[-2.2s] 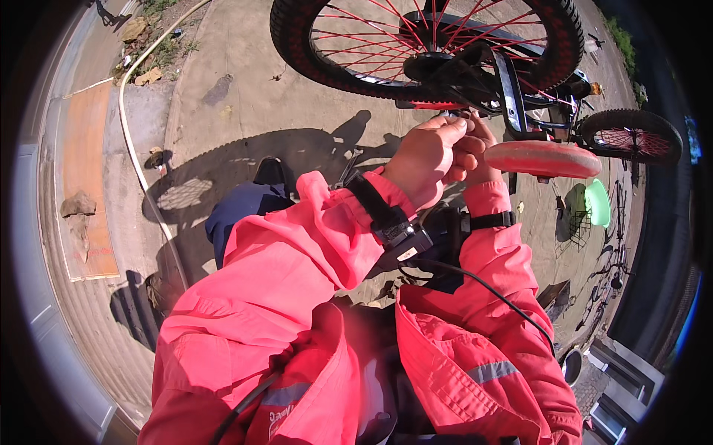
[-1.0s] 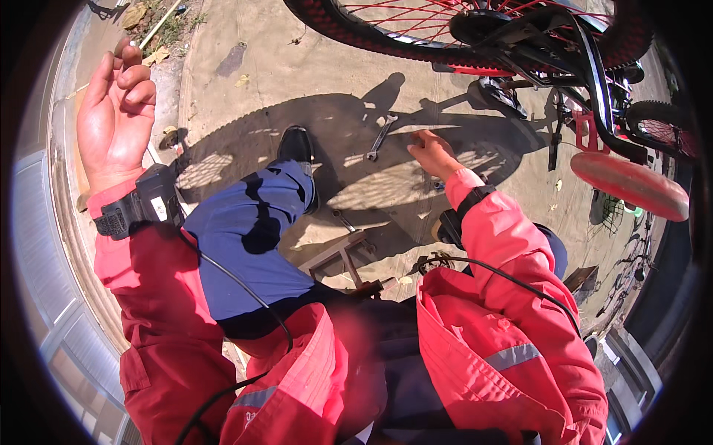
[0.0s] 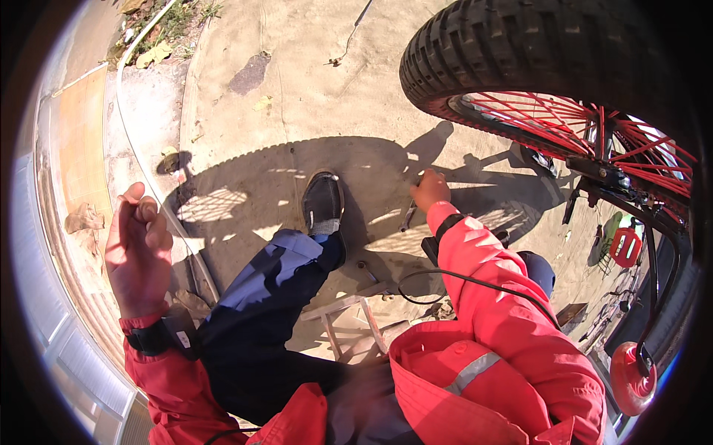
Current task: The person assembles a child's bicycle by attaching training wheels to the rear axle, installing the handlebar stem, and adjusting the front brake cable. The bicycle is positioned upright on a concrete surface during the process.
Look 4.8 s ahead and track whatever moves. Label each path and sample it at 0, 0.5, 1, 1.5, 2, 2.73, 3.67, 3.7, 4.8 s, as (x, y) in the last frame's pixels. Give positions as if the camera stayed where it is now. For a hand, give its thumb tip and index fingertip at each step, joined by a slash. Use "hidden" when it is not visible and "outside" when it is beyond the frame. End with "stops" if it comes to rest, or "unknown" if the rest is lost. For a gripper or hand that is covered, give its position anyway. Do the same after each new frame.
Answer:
black and red child's bicycle: (624, 178) (624, 178) (636, 185) (611, 145) (614, 158) (617, 162) (619, 164) (619, 164) (616, 157)
metal open-end wrench: (411, 208) (392, 254) (547, 339) (571, 233) (584, 199) (580, 197) (573, 217) (573, 215) (586, 201)
left hand: (123, 207)/(140, 189) (294, 238)/(294, 216) (507, 283)/(504, 270) (545, 204)/(543, 199) (554, 188)/(561, 175) (548, 187)/(556, 176) (526, 187)/(529, 180) (525, 188)/(527, 181) (554, 190)/(558, 179)
right hand: (414, 187)/(424, 178) (389, 200)/(394, 187) (579, 279)/(580, 251) (620, 229)/(668, 201) (625, 234)/(670, 206) (628, 229)/(668, 208) (630, 232)/(671, 211) (630, 232)/(671, 211) (645, 218)/(665, 205)

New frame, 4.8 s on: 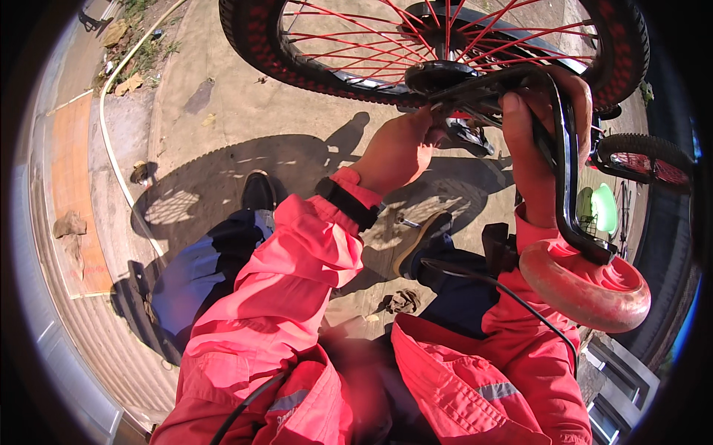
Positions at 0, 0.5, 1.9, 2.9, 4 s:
black and red child's bicycle: (507, 87) (509, 82) (508, 81) (521, 90) (550, 104)
metal open-end wrench: (435, 111) (430, 105) (431, 109) hidden (265, 201)
left hand: (436, 132)/(440, 122) (412, 126)/(416, 119) (437, 117)/(438, 109) (410, 112)/(410, 111) (275, 191)/(286, 202)
right hand: (509, 96)/(532, 72) (507, 90)/(533, 61) (510, 87)/(535, 61) (496, 89)/(521, 64) (542, 198)/(564, 147)

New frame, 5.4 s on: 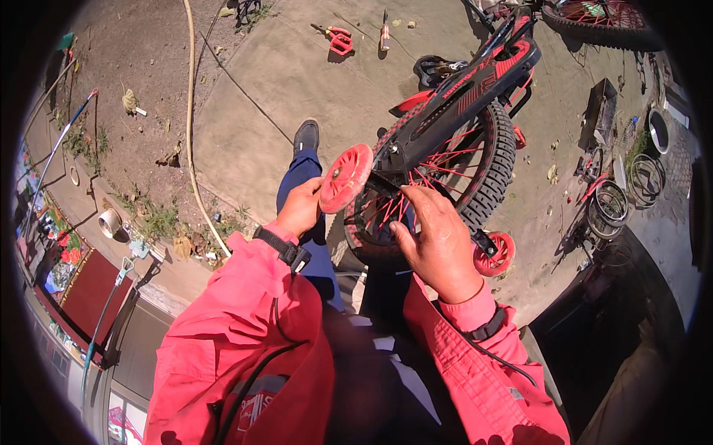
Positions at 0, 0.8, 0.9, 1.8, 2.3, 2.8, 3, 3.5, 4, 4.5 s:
black and red child's bicycle: (474, 95) (455, 97) (453, 94) (453, 94) (456, 97) stops
left hand: (334, 186)/(339, 180) (379, 178)/(380, 177) (379, 175)/(381, 175) (381, 176)/(382, 176) (379, 183)/(380, 183) (384, 178)/(380, 175) (380, 170)/(379, 163) (386, 181)/(385, 186) (389, 179)/(383, 186) (378, 182)/(370, 178)
right hand: (399, 227)/(409, 186) (374, 197)/(378, 177) (379, 193)/(381, 173) (383, 193)/(384, 175) (381, 199)/(383, 176) stops

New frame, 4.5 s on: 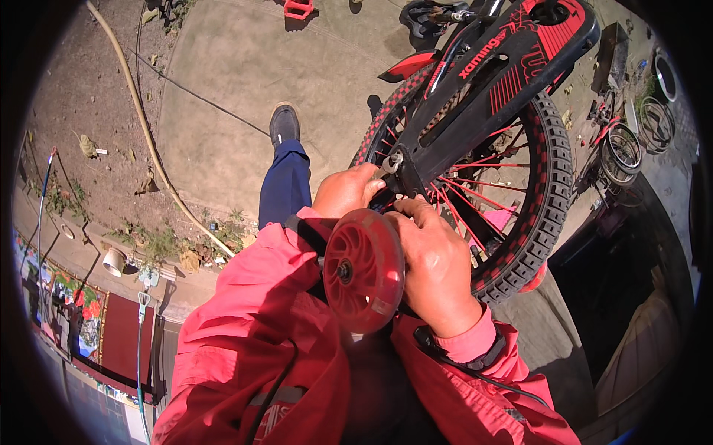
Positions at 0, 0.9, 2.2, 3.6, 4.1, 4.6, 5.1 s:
black and red child's bicycle: (490, 95) (490, 94) (519, 135) (506, 129) (504, 129) (506, 126) (510, 126)
metal open-end wrench: (383, 170) (392, 169) (384, 168) (370, 166) (381, 174) (385, 165) (382, 164)
left hand: (381, 186)/(370, 180) (397, 181)/(389, 190) (382, 175)/(385, 192) (373, 177)/(361, 171) (388, 184)/(390, 193) (385, 167)/(389, 195) (387, 172)/(382, 194)
right hand: (392, 249)/(390, 224) (388, 252)/(390, 226) (488, 290)/(536, 277) (500, 261)/(554, 220) (500, 256)/(553, 213) (495, 257)/(554, 212) (503, 251)/(557, 206)

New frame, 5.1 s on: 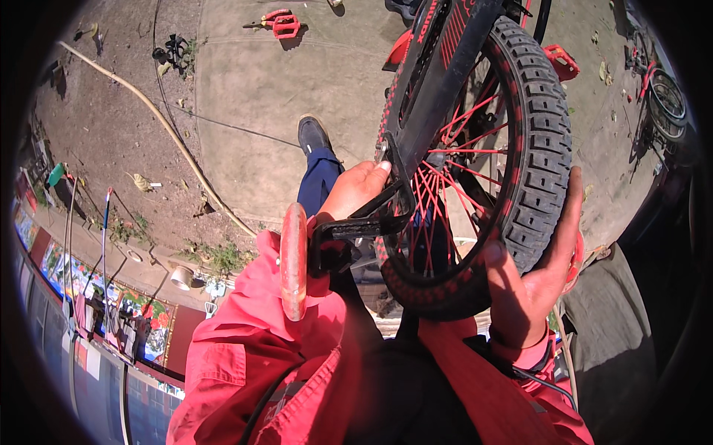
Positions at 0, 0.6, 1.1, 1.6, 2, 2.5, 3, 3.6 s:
black and red child's bicycle: (448, 72) (444, 71) (442, 72) (481, 37) (501, 3) outside outside outside
metal open-end wrench: (381, 156) (379, 159) (380, 156) (302, 193) (249, 222) (228, 260) (185, 258) (107, 224)
left hand: (386, 163)/(389, 186) (381, 174)/(373, 181) (383, 169)/(368, 172) (307, 209)/(299, 195) (257, 236)/(247, 232) (239, 265)/(231, 263) (197, 264)/(192, 252) (112, 227)/(113, 219)
right hand: (491, 234)/(571, 164) (505, 237)/(563, 157) (501, 232)/(565, 153) (493, 198)/(559, 133) (463, 235)/(540, 189) (445, 248)/(509, 201) (445, 244)/(498, 206) (469, 230)/(512, 223)

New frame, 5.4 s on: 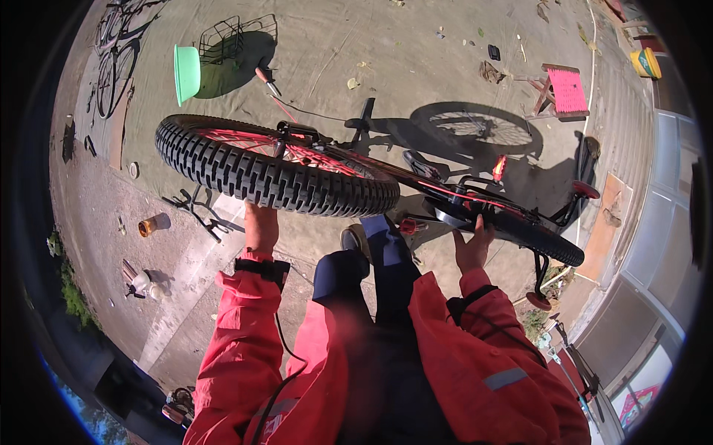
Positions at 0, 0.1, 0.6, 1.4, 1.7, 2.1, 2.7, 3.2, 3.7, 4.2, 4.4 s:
black and red child's bicycle: (418, 187) (424, 187) (438, 181) (450, 136) (467, 128) (471, 120) (458, 131) (460, 115) (457, 115) (448, 106) (437, 107)
left hand: (273, 200)/(256, 185) (265, 202)/(262, 183) (280, 180)/(277, 160) (361, 75)/(357, 65) (394, 43)/(386, 36) (418, 24)/(409, 20) (335, 177)/(321, 167) (332, 197)/(323, 195) (343, 193)/(334, 196) (352, 190)/(344, 196) (349, 198)/(342, 203)
right hand: (454, 233)/(481, 214) (455, 231)/(478, 214) (469, 223)/(484, 210) (517, 182)/(525, 166) (525, 166)/(530, 151) (529, 157)/(532, 143) (536, 148)/(540, 139) (538, 143)/(542, 134) (445, 150)/(453, 129) (449, 140)/(454, 137) (438, 148)/(442, 143)

